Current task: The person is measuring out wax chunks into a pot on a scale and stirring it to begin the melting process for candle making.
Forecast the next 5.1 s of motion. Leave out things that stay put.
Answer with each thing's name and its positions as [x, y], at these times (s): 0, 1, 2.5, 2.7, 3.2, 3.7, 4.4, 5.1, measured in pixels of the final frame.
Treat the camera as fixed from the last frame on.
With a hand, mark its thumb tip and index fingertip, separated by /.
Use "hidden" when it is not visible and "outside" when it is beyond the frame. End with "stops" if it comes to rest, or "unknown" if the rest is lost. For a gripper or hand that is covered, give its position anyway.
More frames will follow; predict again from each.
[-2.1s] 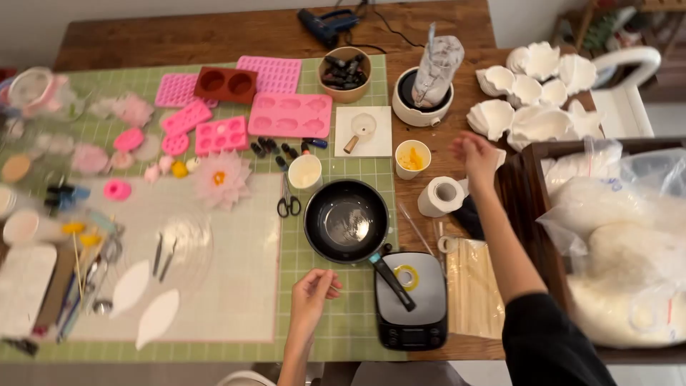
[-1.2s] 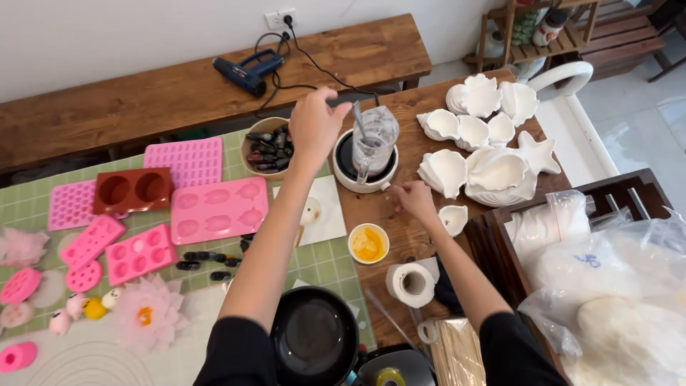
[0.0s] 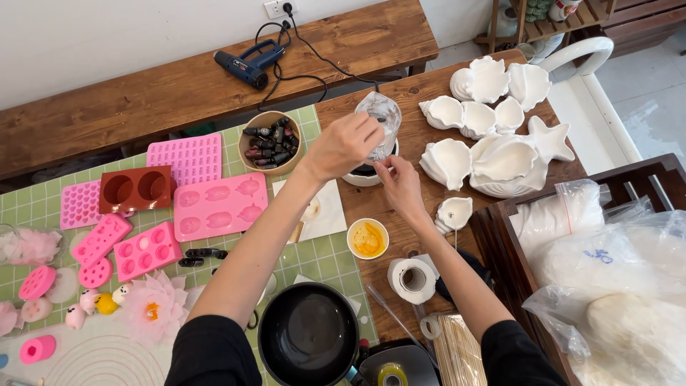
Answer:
clear plastic measuring cup: [382, 125] [382, 127] [387, 219] [380, 293] [360, 352] stops
long metal spoon: [378, 120] [372, 127] [335, 252] [336, 346] [341, 378] outside [353, 383] [341, 372]
left hand: [371, 143]/[371, 137] [357, 141]/[356, 136] [307, 322]/[309, 313] outside outside outside outside outside
right hand: [376, 164]/[382, 168] [388, 178]/[392, 186] [438, 202]/[446, 224] [425, 258]/[422, 278] [413, 307]/[415, 333] [411, 308]/[425, 339] [409, 312]/[427, 343] [404, 308]/[422, 334]

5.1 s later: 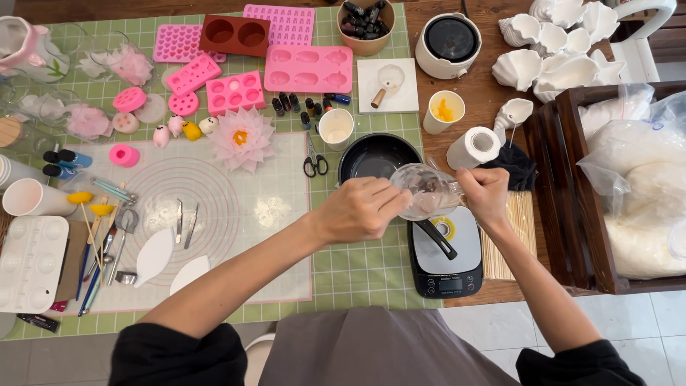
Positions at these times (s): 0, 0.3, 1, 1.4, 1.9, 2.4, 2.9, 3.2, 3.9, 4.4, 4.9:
clear plastic measuring cup: [424, 192] [414, 187] [404, 179] [407, 176] [411, 168] [420, 159] [417, 156] [415, 156] [399, 161] stops
long metal spoon: [413, 195] [389, 190] [371, 175] [360, 179] [346, 182] [351, 180] [342, 188] [349, 191] [360, 176] [361, 178] [349, 170]
left hand: [387, 206]/[400, 198] [383, 186]/[386, 183] [356, 167]/[359, 182] [339, 174]/[344, 187] [324, 178]/[328, 187] [340, 191]/[339, 187] [309, 198]/[317, 205] [317, 209]/[325, 209] [337, 195]/[349, 176] [338, 193]/[348, 181] [320, 187]/[333, 176]
right hand: [463, 170]/[473, 195] [446, 162]/[460, 185] [426, 156]/[438, 168] [410, 152]/[416, 158] [400, 151]/[410, 156] [395, 152]/[411, 157] [394, 152]/[412, 158] [394, 150]/[410, 156] [409, 136]/[423, 148] [402, 143]/[417, 154] [403, 144]/[418, 155]

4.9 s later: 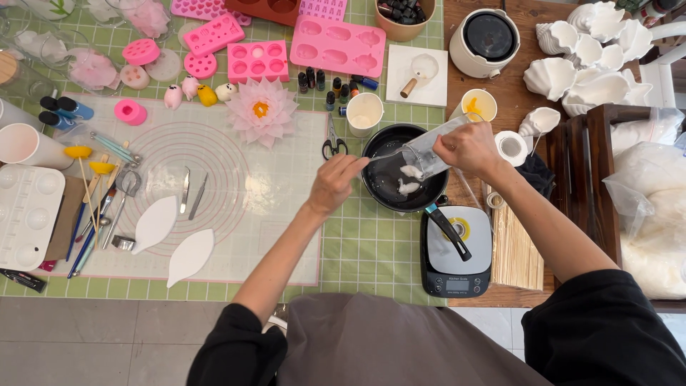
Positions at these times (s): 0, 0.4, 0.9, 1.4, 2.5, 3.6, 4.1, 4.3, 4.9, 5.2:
clear plastic measuring cup: [435, 150] [434, 149] [431, 151] [434, 148] [443, 152] [438, 159] [447, 166] stops
long metal spoon: [384, 157] [394, 165] [386, 175] [381, 168] [393, 164] [393, 180] [423, 159] [421, 161] [419, 170] [423, 164]
left hand: [349, 169]/[367, 159] [365, 175]/[383, 165] [351, 188]/[369, 177] [342, 185]/[360, 171] [362, 180]/[375, 164] [373, 180]/[380, 185] [401, 165]/[402, 163] [397, 169]/[401, 167] [384, 183]/[400, 171] [399, 169]/[405, 166]
right hand: [441, 138]/[454, 151] [442, 140]/[458, 154] [438, 140]/[452, 154] [436, 140]/[451, 155] [466, 134]/[473, 155] [466, 139]/[476, 159] [473, 139]/[486, 159] [472, 142]/[482, 159] [468, 141]/[476, 155] [472, 145]/[481, 159]

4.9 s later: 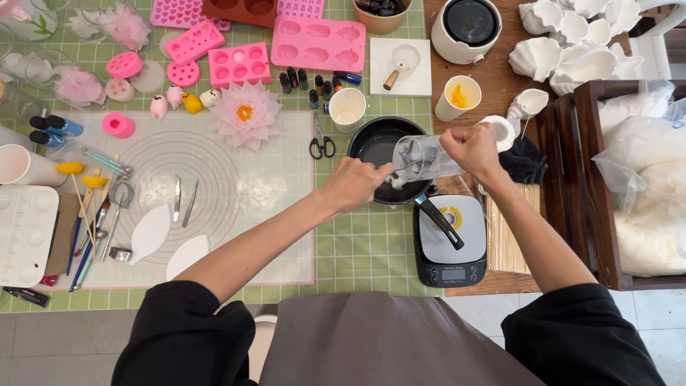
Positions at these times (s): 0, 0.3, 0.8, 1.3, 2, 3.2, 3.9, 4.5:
clear plastic measuring cup: [428, 158] [431, 162] [431, 159] [430, 158] [435, 153] [440, 153] [445, 144] [460, 153]
long metal spoon: [401, 167] [402, 161] [403, 164] [404, 159] [405, 153] [410, 166] [383, 162] [374, 179]
left hand: [367, 183]/[382, 170] [379, 168]/[384, 165] [374, 182]/[387, 168] [382, 166]/[387, 161] [377, 166]/[384, 159] [394, 171]/[390, 168] [354, 165]/[351, 164] [356, 181]/[353, 184]
right hand: [448, 133]/[458, 146] [452, 136]/[463, 150] [453, 133]/[464, 149] [455, 132]/[471, 148] [461, 128]/[472, 142] [473, 122]/[487, 143] [469, 116]/[480, 136] [501, 131]/[502, 155]

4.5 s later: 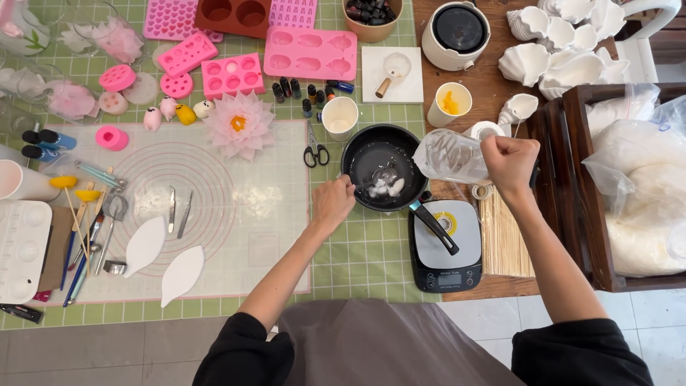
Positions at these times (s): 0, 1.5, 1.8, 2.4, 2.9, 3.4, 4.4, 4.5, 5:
clear plastic measuring cup: [451, 157] [443, 160] [444, 161] [437, 153] [431, 153] [431, 157] stops
long metal spoon: [368, 183] [384, 161] [381, 154] [379, 153] [376, 152] [377, 156] [392, 168] [391, 167] [392, 159]
left hand: [350, 185]/[347, 188] [342, 173]/[348, 173] [351, 166]/[350, 168] [338, 166]/[345, 166] [337, 171]/[349, 164] [347, 171]/[354, 165] [353, 183]/[365, 171] [354, 182]/[366, 170] [357, 170]/[365, 164]
right hand: [492, 134]/[493, 158] [467, 143]/[490, 163] [468, 139]/[495, 158] [461, 136]/[478, 153] [451, 136]/[466, 151] [448, 139]/[463, 150] stops

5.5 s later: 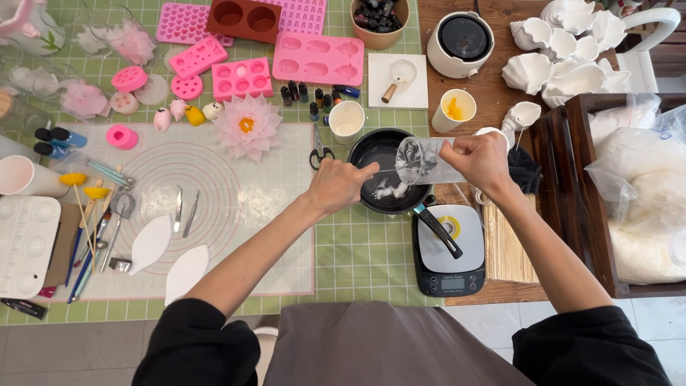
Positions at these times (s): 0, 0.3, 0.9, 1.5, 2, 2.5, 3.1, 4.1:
clear plastic measuring cup: [431, 161] [427, 170] [421, 174] [427, 168] [426, 161] [426, 165] [427, 165] [448, 154]
long metal spoon: [391, 170] [386, 174] [383, 184] [382, 181] [381, 160] [380, 173] [379, 185] [360, 175]
left hand: [356, 181]/[371, 172] [365, 177]/[361, 173] [366, 185]/[361, 186] [359, 184]/[357, 192] [360, 170]/[355, 168] [358, 177]/[355, 175] [358, 189]/[355, 195] [348, 184]/[344, 180]
right hand: [447, 145]/[465, 160] [446, 148]/[464, 165] [433, 152]/[447, 168] [440, 148]/[455, 165] [441, 145]/[456, 161] [442, 145]/[457, 162] [444, 145]/[458, 161] [467, 135]/[476, 153]

